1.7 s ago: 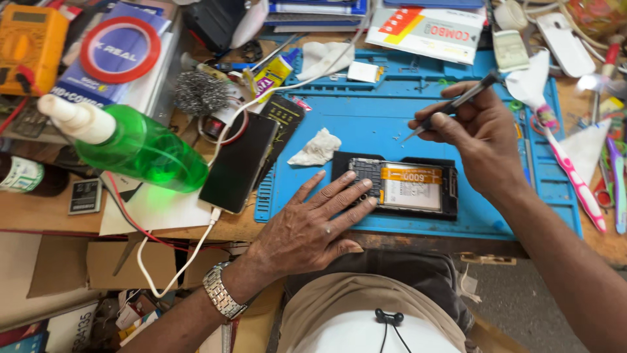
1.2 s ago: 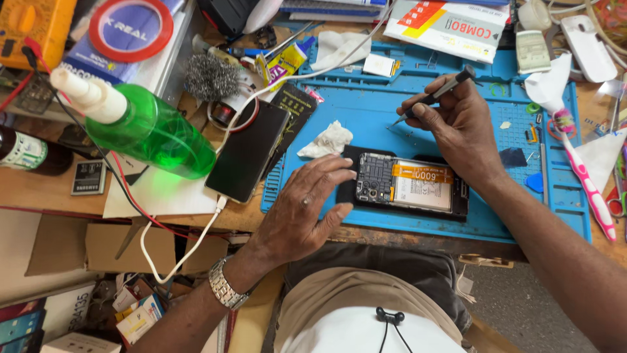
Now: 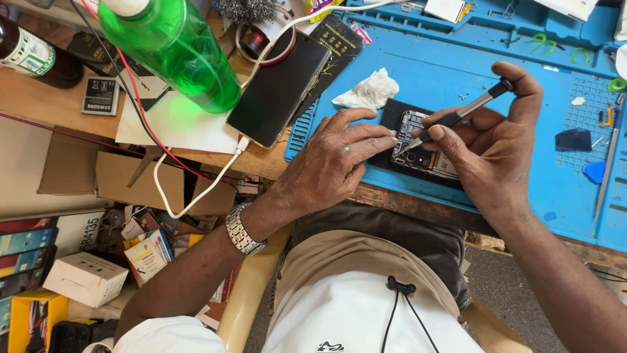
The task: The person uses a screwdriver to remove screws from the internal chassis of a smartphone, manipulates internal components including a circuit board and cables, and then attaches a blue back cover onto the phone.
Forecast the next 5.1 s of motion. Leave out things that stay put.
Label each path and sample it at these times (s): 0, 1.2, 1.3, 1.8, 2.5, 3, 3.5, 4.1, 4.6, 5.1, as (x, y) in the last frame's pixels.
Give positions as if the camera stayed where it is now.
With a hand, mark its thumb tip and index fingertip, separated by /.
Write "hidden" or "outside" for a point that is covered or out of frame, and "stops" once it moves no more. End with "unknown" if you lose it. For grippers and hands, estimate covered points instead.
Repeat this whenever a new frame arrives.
black and silver precision screwdriver: (458, 117) (464, 123) (466, 123) (461, 128) (428, 139) (416, 146) (414, 154) (425, 135) (416, 134) (549, 68)
left hand: (360, 159)/(394, 139) (362, 161)/(396, 140) (364, 161)/(399, 138) (363, 160)/(399, 141) (367, 168)/(404, 127) (386, 171)/(407, 125) (390, 172)/(413, 125) (409, 167)/(413, 125) (413, 165)/(411, 120) (419, 171)/(415, 123)
right hand: (436, 130)/(492, 81) (440, 136)/(508, 89) (439, 135)/(508, 90) (438, 142)/(500, 89) (414, 152)/(437, 111) (402, 159)/(401, 110) (412, 162)/(405, 118) (411, 154)/(401, 98) (409, 155)/(399, 107) (542, 62)/(616, 8)

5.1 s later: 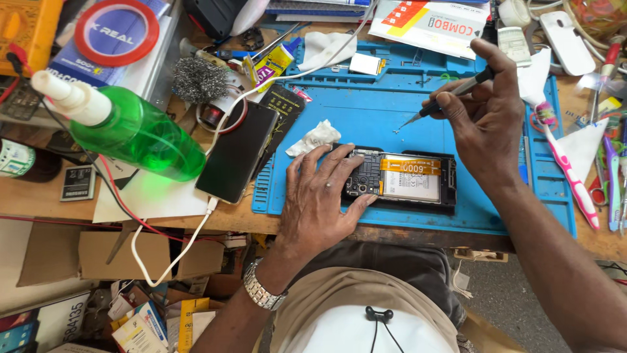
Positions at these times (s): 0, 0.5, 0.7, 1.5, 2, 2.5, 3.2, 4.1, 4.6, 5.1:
black and silver precision screwdriver: (449, 97) (448, 100) (457, 96) (438, 121) (438, 123) (443, 121) (410, 149) (426, 141) (419, 143) (400, 126)
left hand: (371, 199)/(357, 158) (371, 201)/(356, 153) (362, 195)/(355, 156) (372, 194)/(369, 159) (368, 182)/(367, 154) (373, 163)/(375, 149) (342, 143)/(351, 134) (371, 184)/(375, 160) (370, 185)/(374, 161) (373, 192)/(372, 159)
right hand: (443, 93)/(478, 49) (440, 100)/(470, 61) (447, 93)/(486, 52) (430, 120)/(458, 84) (434, 118)/(463, 81) (436, 122)/(475, 81) (395, 162)/(443, 118) (414, 143)/(448, 106) (403, 146)/(425, 107) (383, 137)/(375, 92)

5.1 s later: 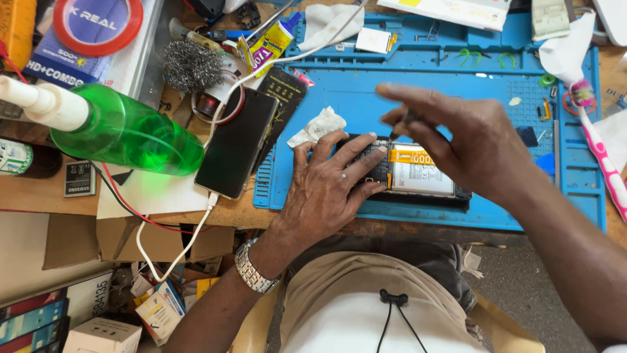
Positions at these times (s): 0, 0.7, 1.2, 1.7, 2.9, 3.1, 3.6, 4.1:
black and silver precision screwdriver: (409, 120) (410, 120) (404, 124) (407, 124) (461, 105) (461, 105) (470, 109) (478, 98)
left hand: (381, 189)/(380, 152) (379, 192)/(380, 155) (378, 191)/(380, 154) (379, 189)/(379, 153) (366, 176)/(362, 144) (366, 177)/(360, 145) (361, 173)/(361, 154) (404, 139)/(404, 121)
right hand: (390, 131)/(381, 82) (392, 138)/(387, 88) (387, 134)/(382, 81) (390, 143)/(388, 85) (444, 107)/(482, 70) (445, 105)/(483, 67) (457, 118)/(502, 74) (470, 96)/(520, 53)

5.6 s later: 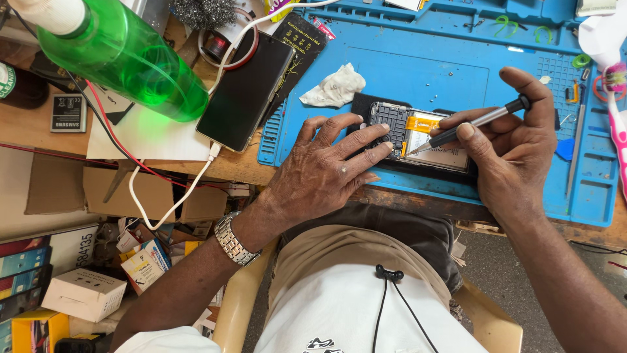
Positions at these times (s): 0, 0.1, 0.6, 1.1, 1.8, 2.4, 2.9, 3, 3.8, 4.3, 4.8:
black and silver precision screwdriver: (469, 126) (469, 127) (468, 126) (470, 126) (472, 129) (441, 149) (419, 149) (429, 146) (418, 151) (429, 148) (436, 152)
left hand: (372, 181)/(387, 147) (375, 182)/(388, 149) (375, 187)/(390, 156) (377, 188)/(394, 157) (376, 189)/(390, 158) (376, 177)/(387, 123) (371, 167)/(382, 120) (371, 166)/(382, 121) (372, 165)/(384, 118) (373, 159)/(384, 123) (374, 161)/(388, 123)
right hand: (462, 127)/(502, 85) (462, 126)/(502, 82) (461, 126)/(501, 84) (463, 127)/(504, 82) (465, 129)/(507, 87) (433, 158)/(457, 119) (412, 158)/(409, 116) (413, 157)/(409, 116) (418, 160)/(412, 123) (411, 162)/(408, 114) (414, 166)/(420, 110)

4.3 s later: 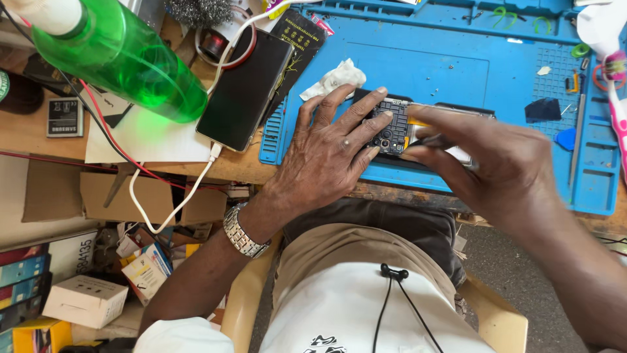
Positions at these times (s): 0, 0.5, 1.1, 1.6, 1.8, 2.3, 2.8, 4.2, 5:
black and silver precision screwdriver: (431, 142) (439, 146) (431, 151) (501, 100) (518, 42) (501, 51) (457, 64) (429, 69) (395, 58)
left hand: (375, 154)/(385, 118) (376, 156)/(389, 118) (378, 160)/(390, 121) (376, 157)/(388, 117) (378, 154)/(388, 104) (361, 135)/(366, 94) (358, 137)/(367, 103) (376, 150)/(377, 112) (384, 163)/(382, 128)
right hand: (414, 157)/(410, 108) (416, 160)/(421, 104) (416, 169)/(422, 116) (466, 112)/(517, 51) (498, 43)/outside (480, 52)/outside (438, 68)/(483, 11) (407, 85)/(434, 27) (373, 80)/(356, 12)

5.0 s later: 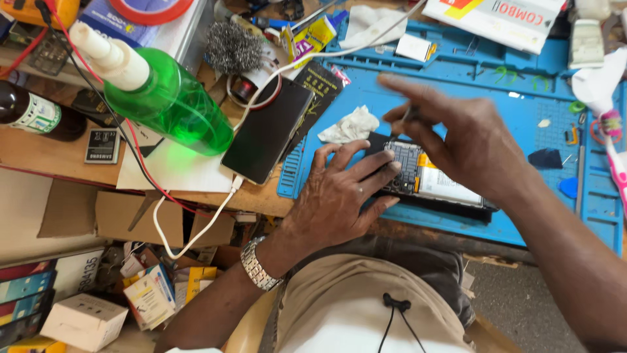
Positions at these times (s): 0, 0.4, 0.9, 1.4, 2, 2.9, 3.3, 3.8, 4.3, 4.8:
black and silver precision screwdriver: (409, 116) (408, 122) (409, 120) (416, 119) (413, 128) (530, 107) (528, 106) (490, 131) (457, 131) (455, 130)
left hand: (393, 204)/(392, 172) (395, 204)/(395, 169) (398, 204)/(399, 172) (394, 206)/(398, 173) (396, 205)/(399, 171) (386, 193)/(392, 150) (386, 191)/(391, 149) (371, 173)/(378, 150) (372, 179)/(382, 147) (373, 181)/(384, 149)
right hand: (388, 132)/(378, 77) (402, 135)/(398, 84) (392, 138)/(375, 86) (395, 140)/(391, 91) (402, 141)/(398, 92) (514, 107)/(569, 70) (512, 108)/(569, 67) (474, 132)/(536, 88) (442, 133)/(486, 93) (441, 134)/(482, 90)

